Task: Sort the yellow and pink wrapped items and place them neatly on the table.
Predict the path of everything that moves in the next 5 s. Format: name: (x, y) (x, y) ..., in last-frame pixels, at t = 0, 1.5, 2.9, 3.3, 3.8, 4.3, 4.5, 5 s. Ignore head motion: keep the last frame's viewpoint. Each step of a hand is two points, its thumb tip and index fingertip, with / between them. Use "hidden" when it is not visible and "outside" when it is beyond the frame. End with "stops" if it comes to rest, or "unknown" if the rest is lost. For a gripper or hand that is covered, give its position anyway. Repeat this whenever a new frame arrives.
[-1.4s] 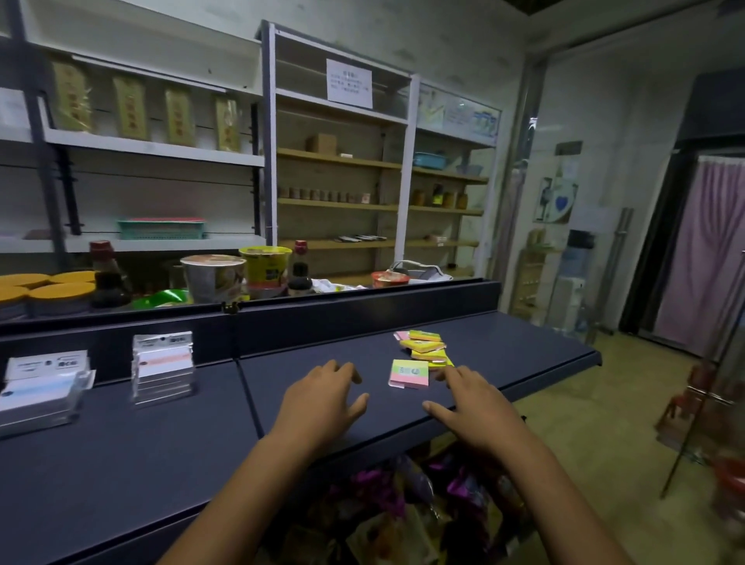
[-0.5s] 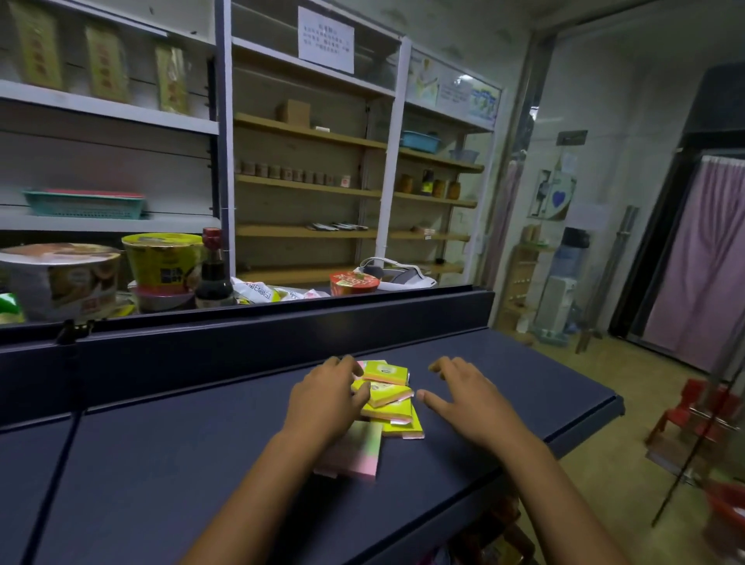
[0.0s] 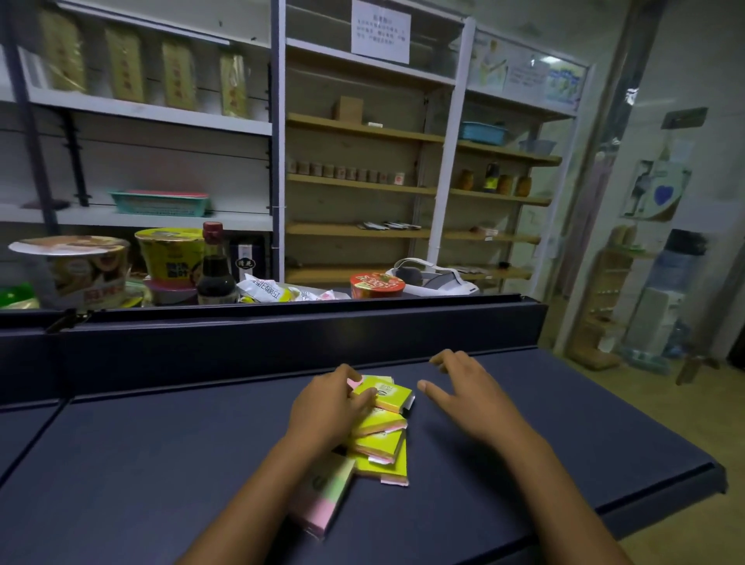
yellow wrapped sticky note pad: (385, 395) (309, 313) outside outside hidden hidden hidden hidden
yellow wrapped sticky note pad: (380, 421) (360, 403) (187, 426) outside hidden hidden hidden outside
left hand: (374, 384)/(358, 376) (292, 331)/(287, 315) outside unknown
right hand: (419, 380)/(430, 361) (342, 423)/(378, 388) (213, 462)/(233, 398) outside/(1, 475) unknown

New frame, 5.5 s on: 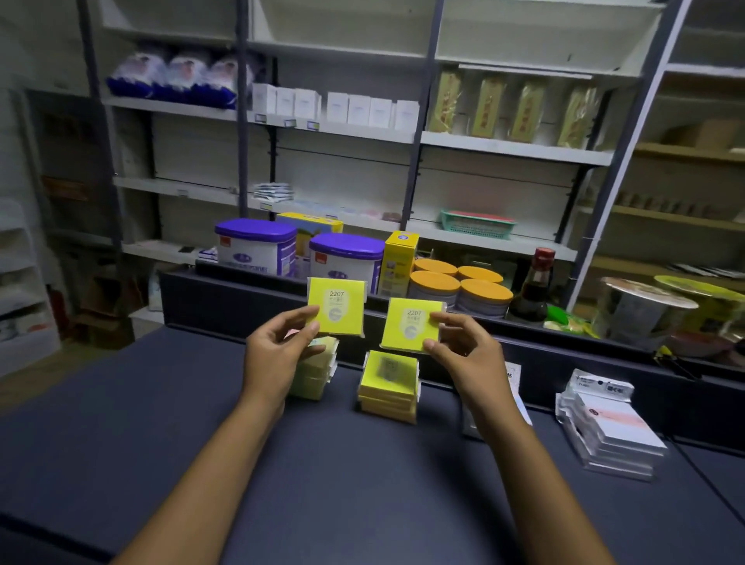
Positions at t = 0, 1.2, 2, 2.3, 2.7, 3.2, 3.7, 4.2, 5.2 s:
yellow wrapped sticky note pad: (336, 306) (368, 318) (394, 355) stops
yellow wrapped sticky note pad: (413, 325) (391, 365) hidden hidden hidden hidden hidden hidden hidden
left hand: (316, 323)/(317, 306) (349, 332)/(351, 314) (382, 361)/(382, 351) (388, 365)/(385, 350) (522, 409)/(512, 398) outside outside outside outside
right hand: (425, 342)/(430, 317) (451, 362)/(459, 351) (451, 363)/(458, 359) (461, 373)/(467, 368) (612, 443)/(625, 424) outside unknown

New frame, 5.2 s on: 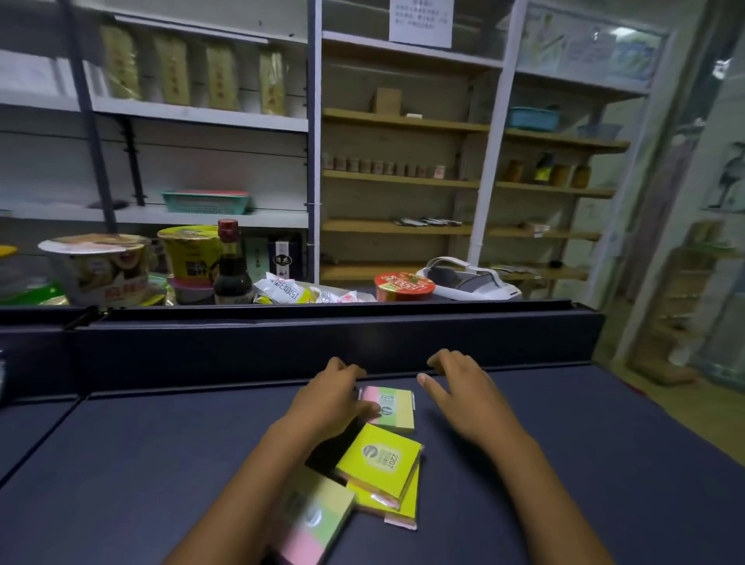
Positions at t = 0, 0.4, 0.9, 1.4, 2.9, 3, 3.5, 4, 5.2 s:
pink, green and yellow wrapped sticky note pad: (389, 408) (385, 402) (303, 358) (230, 365) outside outside hidden hidden outside
pink, green and yellow wrapped sticky note pad: (310, 514) (310, 514) (310, 514) (310, 514) (68, 554) outside hidden outside outside
left hand: (381, 406)/(366, 368) (379, 411)/(364, 380) (290, 372)/(272, 339) (218, 382)/(189, 347) outside outside unknown
right hand: (421, 372)/(429, 364) (413, 366)/(419, 360) (387, 376)/(387, 365) (329, 500)/(292, 443) outside/(106, 520) outside unknown

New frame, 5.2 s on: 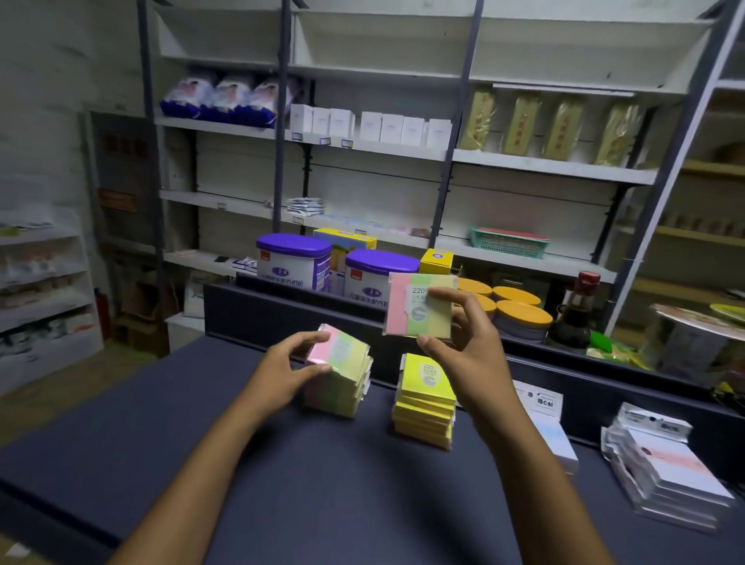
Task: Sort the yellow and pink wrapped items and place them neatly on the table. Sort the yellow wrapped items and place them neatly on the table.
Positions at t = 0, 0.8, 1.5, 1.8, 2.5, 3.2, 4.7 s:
pink, green and yellow wrapped sticky note pad: (420, 305) (408, 327) (348, 346) (345, 351) (352, 354) stops
left hand: (327, 370)/(330, 339) (320, 340)/(314, 334) (295, 342)/(286, 329) (294, 343)/(286, 331) (480, 376)/(465, 357) outside outside
right hand: (420, 336)/(429, 294) (404, 350)/(414, 315) (347, 355)/(352, 337) (345, 361)/(352, 340) (561, 425)/(574, 407) outside outside

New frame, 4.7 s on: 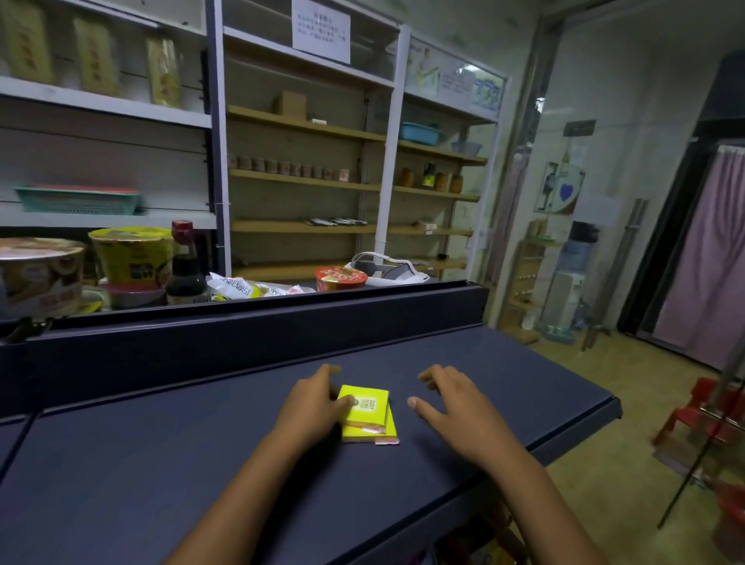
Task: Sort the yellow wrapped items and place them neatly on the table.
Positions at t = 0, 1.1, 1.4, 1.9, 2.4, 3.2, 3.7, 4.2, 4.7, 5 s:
yellow wrapped sticky note pad: (363, 405) (314, 323) (308, 322) (308, 321) (288, 326) outside hidden hidden hidden hidden
yellow wrapped sticky note pad: (372, 431) (367, 422) (367, 420) (366, 401) (360, 365) (178, 426) outside hidden hidden hidden
left hand: (353, 396)/(340, 368) (303, 341)/(294, 332) (298, 340)/(289, 330) (299, 339)/(288, 329) (279, 348)/(268, 338) outside unknown
right hand: (411, 395)/(419, 377) (378, 419)/(388, 394) (369, 437)/(381, 397) (372, 426)/(377, 370) (375, 384)/(379, 365) (213, 443)/(229, 396) outside unknown

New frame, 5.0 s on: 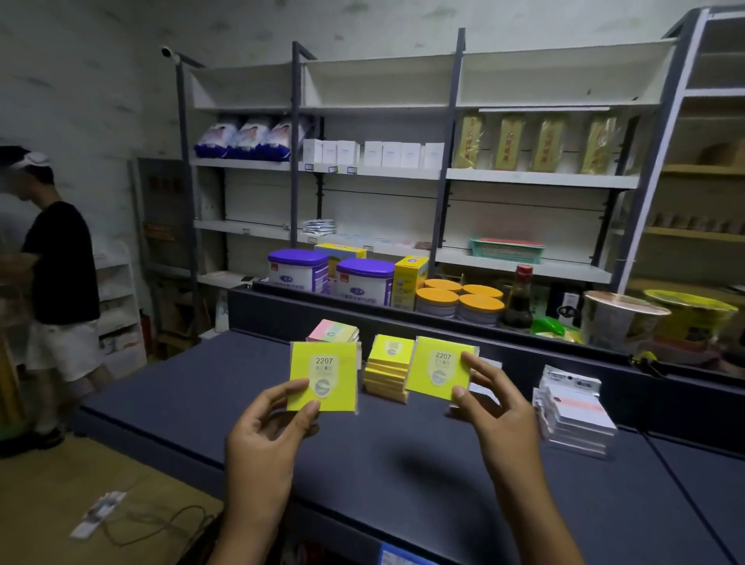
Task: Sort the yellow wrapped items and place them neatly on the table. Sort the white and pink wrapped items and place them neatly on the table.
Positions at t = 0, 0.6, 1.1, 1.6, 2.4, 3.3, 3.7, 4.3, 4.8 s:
yellow wrapped sticky note pad: (324, 376) (360, 300) (366, 307) (372, 312) (398, 337) (389, 338) stops
yellow wrapped sticky note pad: (441, 368) (413, 312) (391, 335) (389, 344) hidden hidden hidden hidden hidden
left hand: (314, 404)/(307, 383) (351, 314)/(346, 298) (356, 320)/(351, 307) (361, 321)/(358, 309) (388, 345)/(389, 331) (451, 350)/(447, 346) (557, 375)/(546, 371) (571, 401)/(543, 389) (566, 413)/(557, 366)
right hand: (455, 389)/(462, 355) (424, 324)/(429, 301) (404, 345)/(405, 325) (402, 349)/(401, 336) (424, 335)/(423, 329) (497, 370)/(507, 355) (616, 397)/(625, 379) (592, 403)/(596, 419) (596, 422)/(598, 388)

